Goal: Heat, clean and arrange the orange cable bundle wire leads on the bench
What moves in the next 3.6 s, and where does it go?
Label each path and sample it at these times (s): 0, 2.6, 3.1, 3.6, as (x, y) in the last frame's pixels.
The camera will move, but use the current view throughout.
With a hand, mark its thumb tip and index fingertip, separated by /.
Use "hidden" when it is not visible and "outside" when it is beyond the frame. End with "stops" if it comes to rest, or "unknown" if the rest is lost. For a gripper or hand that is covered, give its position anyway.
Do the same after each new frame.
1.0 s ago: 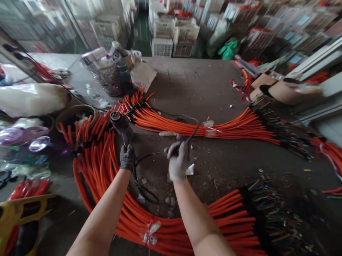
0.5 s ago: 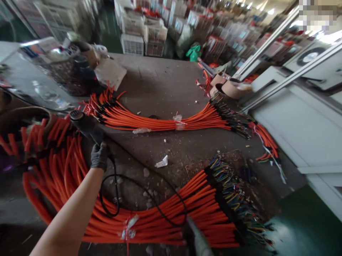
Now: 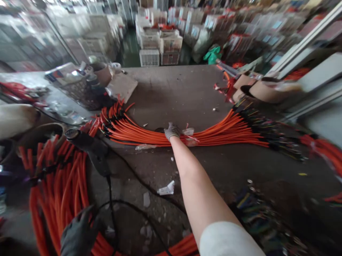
black power cord: (140, 210) (139, 218) (140, 213) (141, 207)
left hand: (98, 211)/(95, 204) (170, 252)/(169, 233) unknown
right hand: (164, 128)/(167, 123) outside outside outside

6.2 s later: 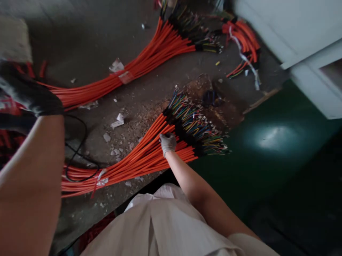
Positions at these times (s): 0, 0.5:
black power cord: (93, 135) (98, 128)
tied orange cable bundle with colored leads: (102, 178) (111, 174)

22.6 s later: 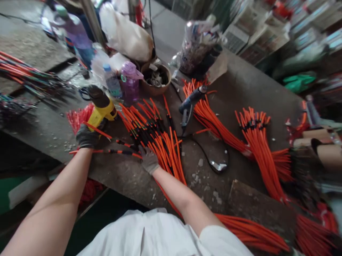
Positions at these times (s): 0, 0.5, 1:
long orange cable bundle with black sleeves: (174, 181) (178, 184) (191, 205)
right hand: (140, 160)/(138, 149) (161, 142)/(165, 135) (192, 216)/(197, 199)

